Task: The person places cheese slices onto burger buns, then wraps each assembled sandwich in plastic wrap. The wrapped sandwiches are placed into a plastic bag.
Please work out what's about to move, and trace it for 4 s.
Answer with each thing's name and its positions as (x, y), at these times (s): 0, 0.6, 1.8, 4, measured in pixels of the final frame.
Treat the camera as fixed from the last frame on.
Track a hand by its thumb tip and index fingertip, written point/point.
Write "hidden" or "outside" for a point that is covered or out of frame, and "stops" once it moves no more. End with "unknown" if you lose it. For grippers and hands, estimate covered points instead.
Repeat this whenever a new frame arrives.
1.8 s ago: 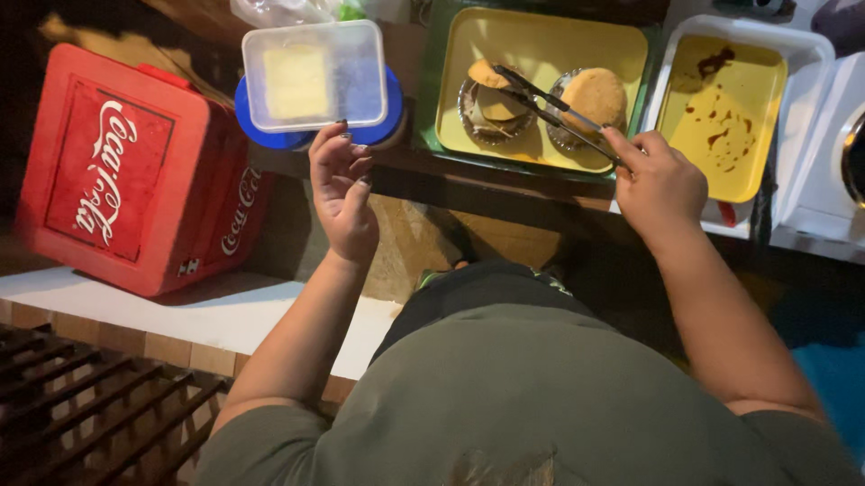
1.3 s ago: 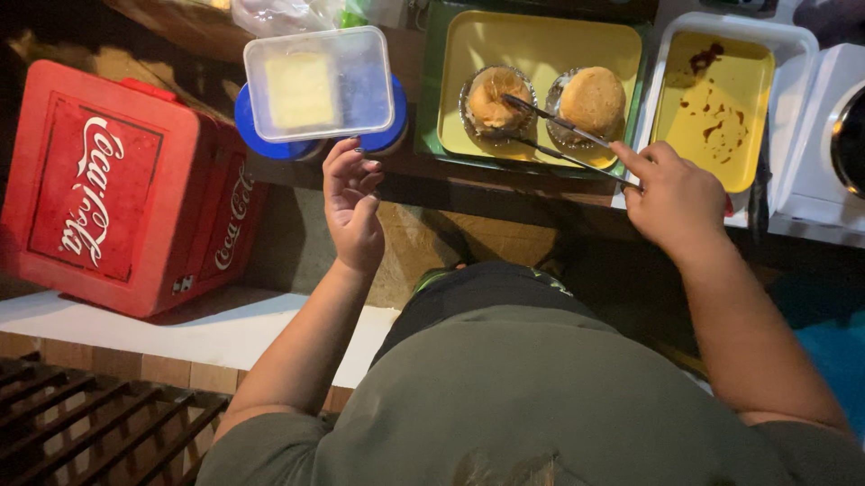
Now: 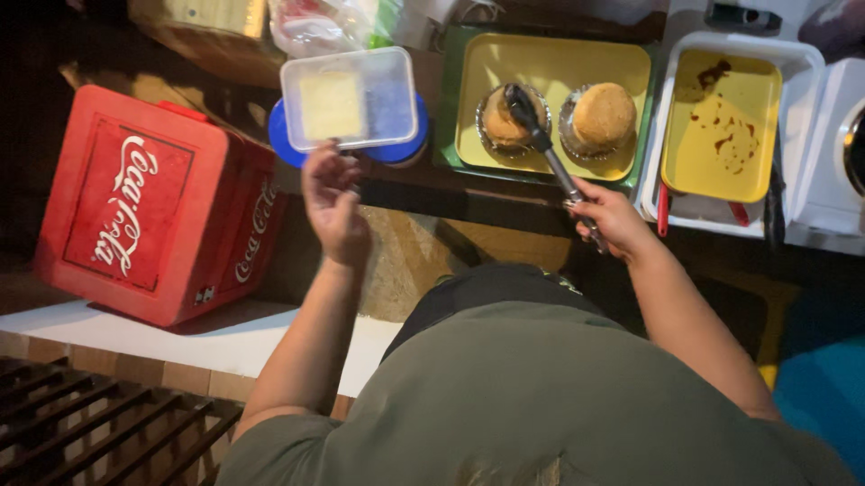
black-tipped metal tongs: (553, 162) (357, 39) outside hidden
clear container of cheese slices: (350, 99) (338, 103) outside hidden
left hand: (352, 192)/(331, 151) (280, 129)/(275, 138) outside (439, 112)/(433, 68)
right hand: (574, 208)/(566, 176) (387, 119)/(397, 99) outside outside

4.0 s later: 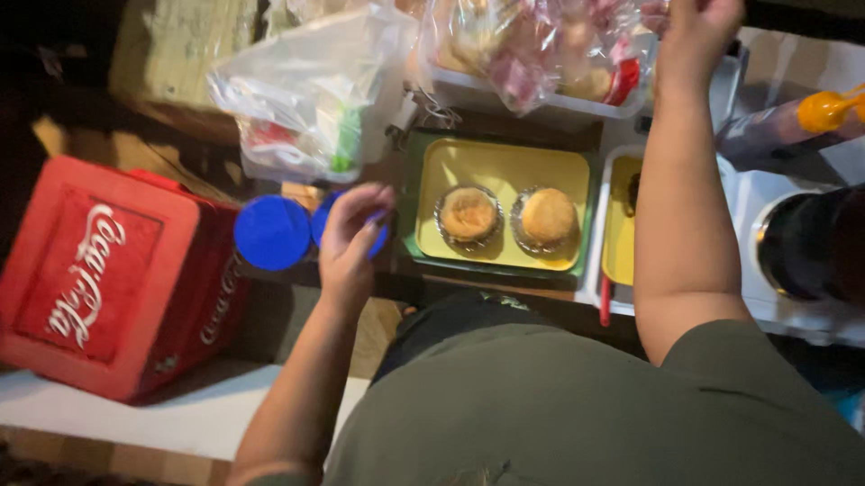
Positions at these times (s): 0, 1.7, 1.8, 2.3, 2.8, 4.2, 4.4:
small clear plastic bag: hidden (792, 26) (759, 60) (550, 215) (467, 257) (463, 286) (467, 286)
left hand: (383, 223)/(379, 187) (587, 7)/outside (621, 2)/outside (495, 231)/(501, 206) (395, 269)/(391, 255) (432, 287)/(428, 278) (443, 307)/(439, 277)
right hand: outside (842, 49)/(841, 35) (788, 86)/(792, 78) (618, 177)/(601, 186) (564, 227)/(550, 230) (502, 279)/(469, 265) (507, 267)/(501, 262)

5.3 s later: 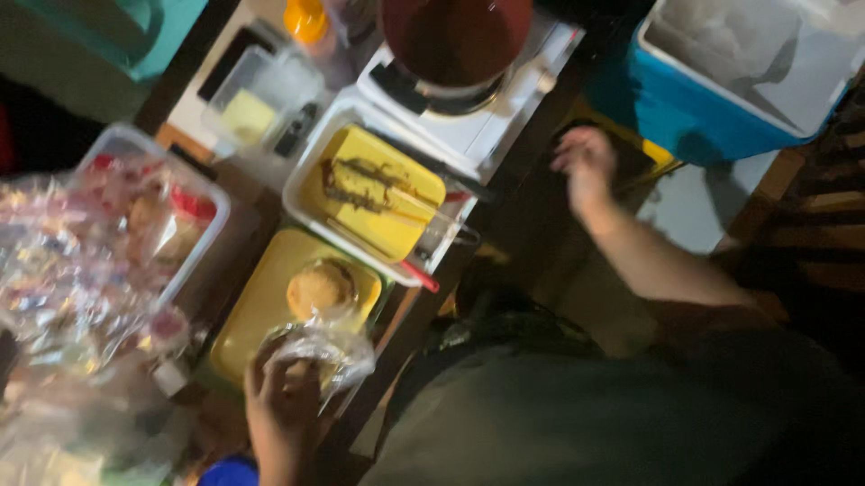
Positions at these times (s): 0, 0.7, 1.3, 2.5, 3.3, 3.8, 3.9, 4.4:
small clear plastic bag: (328, 355) (493, 148) (504, 148) (503, 177) (495, 184) (489, 201) (487, 204) (464, 239)
left hand: (307, 361)/(295, 352) (486, 170)/(466, 148) (504, 167)/(485, 150) (508, 201)/(486, 182) (501, 206)/(480, 190) (495, 224)/(474, 207) (493, 228)/(472, 211) (473, 265)/(449, 251)
right hand: (568, 144)/(567, 133) outside outside outside outside outside outside (606, 22)/(592, 22)

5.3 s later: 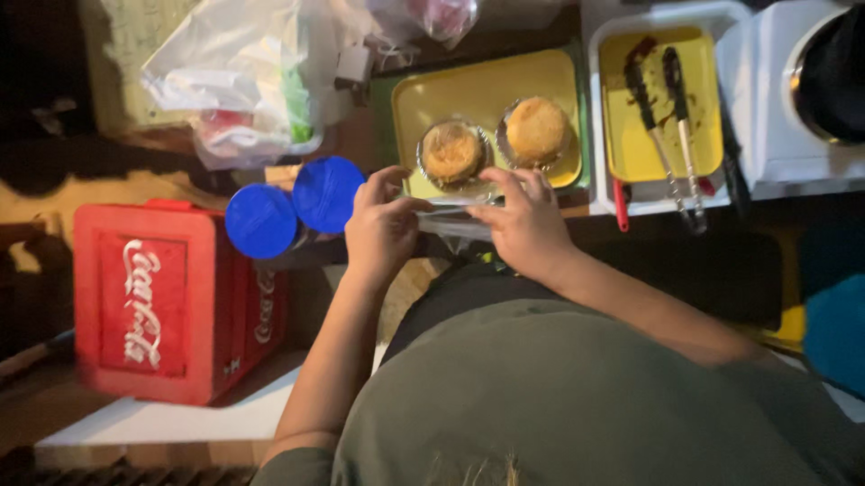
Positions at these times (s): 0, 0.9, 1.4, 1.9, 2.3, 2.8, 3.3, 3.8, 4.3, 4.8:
small clear plastic bag: (449, 216) (428, 182) (413, 132) (452, 129) (441, 132) (443, 94) (455, 110) (474, 98) (465, 73) (463, 75)
burger in a foil dish: (534, 131) (534, 131) (534, 131) (534, 131) (534, 131) (534, 131) (534, 131) (534, 131) (534, 131) (508, 138)
left hand: (413, 217)/(430, 206) (403, 161)/(410, 148) (391, 105)/(406, 87) (427, 125)/(449, 91) (403, 136)/(404, 128) (430, 114)/(447, 68) (414, 125)/(441, 121) (430, 107)/(450, 99) (423, 90)/(430, 77) (428, 99)/(433, 91)
right hand: (490, 220)/(473, 210) (568, 170)/(562, 163) (552, 155)/(551, 153) (467, 115)/(474, 94) (475, 126)/(480, 123) (449, 142)/(452, 134) (496, 109)/(484, 99) (508, 100)/(500, 95) (545, 170)/(547, 161) (538, 163)/(543, 156)

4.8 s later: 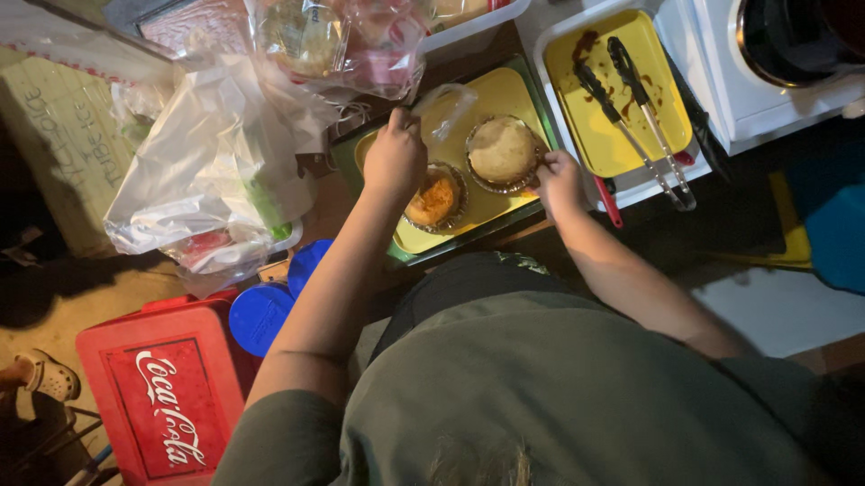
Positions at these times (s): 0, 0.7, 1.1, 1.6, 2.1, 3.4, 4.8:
small clear plastic bag: (445, 109) (454, 114) (471, 118) (478, 131) (487, 133) (491, 119) (482, 113)
burger in a foil dish: (503, 153) (506, 154) (515, 155) (500, 165) (501, 172) (515, 163) (512, 146)
left hand: (415, 141)/(419, 131) (418, 147)/(427, 124) (442, 149)/(459, 118) (453, 174)/(477, 128) (449, 193)/(482, 134) (471, 165)/(472, 150) (483, 174)/(475, 169)
right hand: (537, 166)/(540, 157) (515, 150)/(528, 134) (536, 166)/(544, 129) (524, 171)/(517, 131) (525, 179)/(513, 142) (522, 173)/(531, 140) (532, 164)/(535, 135)

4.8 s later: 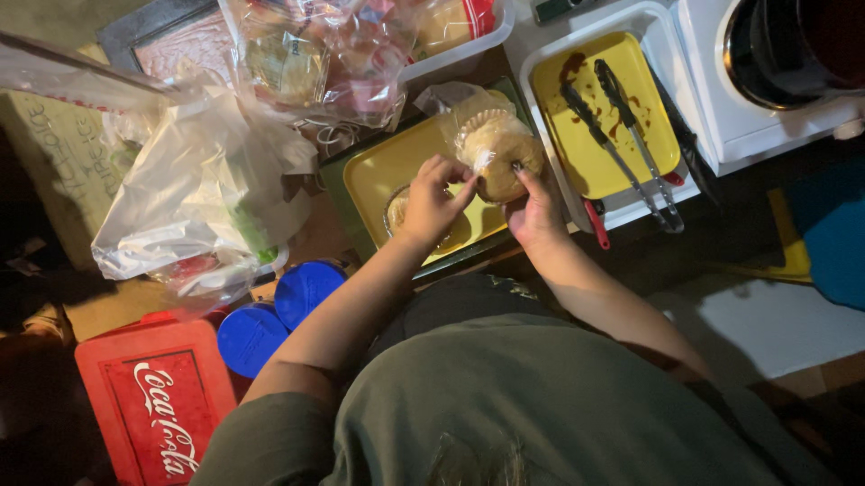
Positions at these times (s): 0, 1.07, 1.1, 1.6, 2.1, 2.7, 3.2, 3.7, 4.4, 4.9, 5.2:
small clear plastic bag: (473, 124) (478, 139) (478, 139) (476, 147) (474, 149) (478, 158) (484, 159) (482, 154) (496, 164) (478, 167) (478, 167)
burger in a foil dish: (501, 157) (505, 164) (506, 165) (502, 173) (498, 172) (481, 165) (478, 157) stops
left hand: (475, 184)/(467, 179) (510, 167)/(500, 150) (509, 167)/(498, 151) (499, 166)/(486, 155) (500, 180)/(486, 170) (524, 194)/(515, 183) (533, 223)/(527, 209) (523, 218)/(513, 208) (511, 218)/(518, 199) (468, 272)/(479, 248) (391, 304)/(393, 290)
right hand: (523, 173)/(526, 144) (524, 170)/(528, 150) (527, 170)/(528, 151) (508, 188)/(526, 160) (508, 190)/(522, 158) (506, 175)/(505, 164) (534, 196)/(516, 198) (533, 187)/(524, 182) (570, 218)/(572, 193) (553, 192)/(551, 164) (452, 215)/(438, 196)

